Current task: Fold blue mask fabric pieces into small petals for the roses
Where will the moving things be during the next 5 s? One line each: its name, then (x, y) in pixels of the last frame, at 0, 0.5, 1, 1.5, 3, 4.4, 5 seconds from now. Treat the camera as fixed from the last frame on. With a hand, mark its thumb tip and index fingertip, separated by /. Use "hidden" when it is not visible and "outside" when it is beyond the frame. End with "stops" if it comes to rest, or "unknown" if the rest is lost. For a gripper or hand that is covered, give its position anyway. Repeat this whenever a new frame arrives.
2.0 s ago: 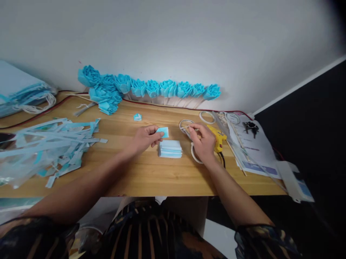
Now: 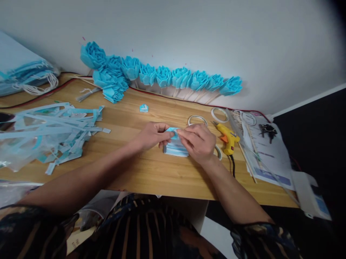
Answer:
folded blue fabric petal: (172, 133) (172, 132) (173, 135) (175, 130) stops
right hand: (181, 133)/(175, 133) (180, 135)/(173, 134) (181, 132)/(176, 121) (178, 131)/(176, 117) (202, 119)/(199, 115) (179, 124)/(176, 126) (187, 126)/(182, 125)

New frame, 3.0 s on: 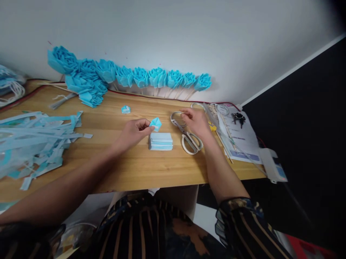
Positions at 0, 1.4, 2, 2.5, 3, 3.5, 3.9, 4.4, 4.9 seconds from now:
right hand: (182, 114)/(178, 111) (158, 120)/(157, 123) (167, 121)/(162, 120) (164, 124)/(159, 123) (164, 124)/(159, 124) (164, 125)/(159, 125) (162, 126)/(157, 126) (161, 129)/(155, 129) (165, 121)/(161, 112)

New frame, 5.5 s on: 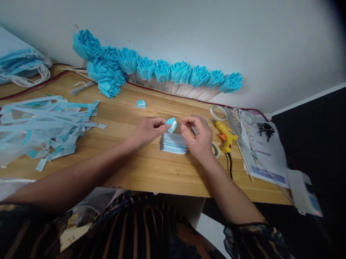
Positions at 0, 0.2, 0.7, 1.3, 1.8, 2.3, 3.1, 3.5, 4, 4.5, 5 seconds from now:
small white tape strip: (173, 126) (173, 127) (172, 131) (182, 121) (179, 121) hidden hidden hidden hidden hidden hidden
right hand: (182, 125)/(180, 122) (176, 129)/(175, 126) (178, 127)/(176, 129) (186, 119)/(184, 122) (182, 123)/(181, 124) (180, 127)/(177, 127) (179, 130)/(172, 126) (175, 128)/(176, 117) (176, 127)/(175, 117) (184, 121)/(180, 118) (176, 126)/(175, 127)

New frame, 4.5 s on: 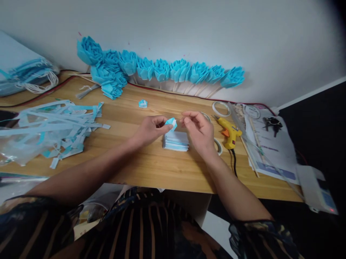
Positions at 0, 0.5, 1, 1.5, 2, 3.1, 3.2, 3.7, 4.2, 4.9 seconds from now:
folded blue fabric petal: (171, 124) (172, 124) (175, 123) (158, 102) (152, 114) (140, 98) stops
blue and white mask fabric piece: hidden hidden hidden hidden hidden (177, 137) (176, 138) (176, 130) (177, 123) (182, 112)
left hand: (174, 126)/(167, 130) (175, 127)/(171, 131) (173, 124)/(169, 127) (154, 104)/(152, 110) (154, 116)/(155, 106) (166, 114)/(169, 111) (166, 115)/(169, 111) (177, 125)/(180, 110) (180, 124)/(173, 127) (170, 104)/(173, 124)
right hand: (184, 119)/(181, 116) (177, 124)/(176, 125) (179, 121)/(179, 118) (187, 116)/(187, 105) (212, 106)/(211, 94) (177, 137)/(178, 137) (174, 142)/(176, 139) (178, 129)/(177, 134) (188, 116)/(181, 116) (192, 117)/(189, 119)

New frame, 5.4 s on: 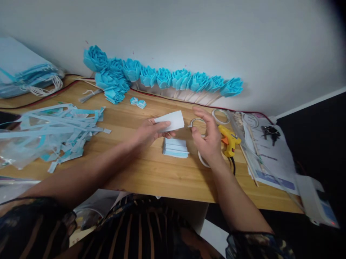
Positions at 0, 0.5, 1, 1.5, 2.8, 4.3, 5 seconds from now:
blue and white mask fabric piece: (170, 122) (174, 125) (174, 126) (174, 128) (177, 123) (179, 123) (179, 126)
left hand: (173, 123)/(175, 124) (178, 127)/(178, 129) (178, 124)/(179, 129) (175, 133)/(178, 121) (178, 127)/(173, 135) (175, 128)/(172, 133) (177, 130)/(171, 135)
right hand: (192, 128)/(190, 113) (182, 130)/(182, 130) (184, 129)/(183, 130) (180, 131)/(183, 113) (182, 133)/(175, 135) (178, 132)/(179, 120) (178, 132)/(179, 119)

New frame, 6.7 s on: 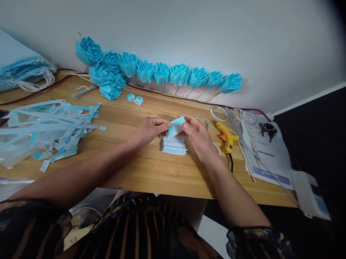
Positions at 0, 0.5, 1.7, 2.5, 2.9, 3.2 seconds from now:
blue and white mask fabric piece: (176, 127) (173, 117) (170, 118) (170, 119) (174, 119) (179, 118)
left hand: (174, 125)/(171, 130) (172, 117)/(170, 121) (178, 125)/(175, 126) (179, 129)/(175, 125) (173, 126)/(171, 106) (178, 128)/(177, 114)
right hand: (181, 123)/(178, 118) (174, 132)/(178, 123) (176, 127)/(176, 128) (178, 126)/(179, 126) (173, 129)/(176, 112) (177, 127)/(177, 120)

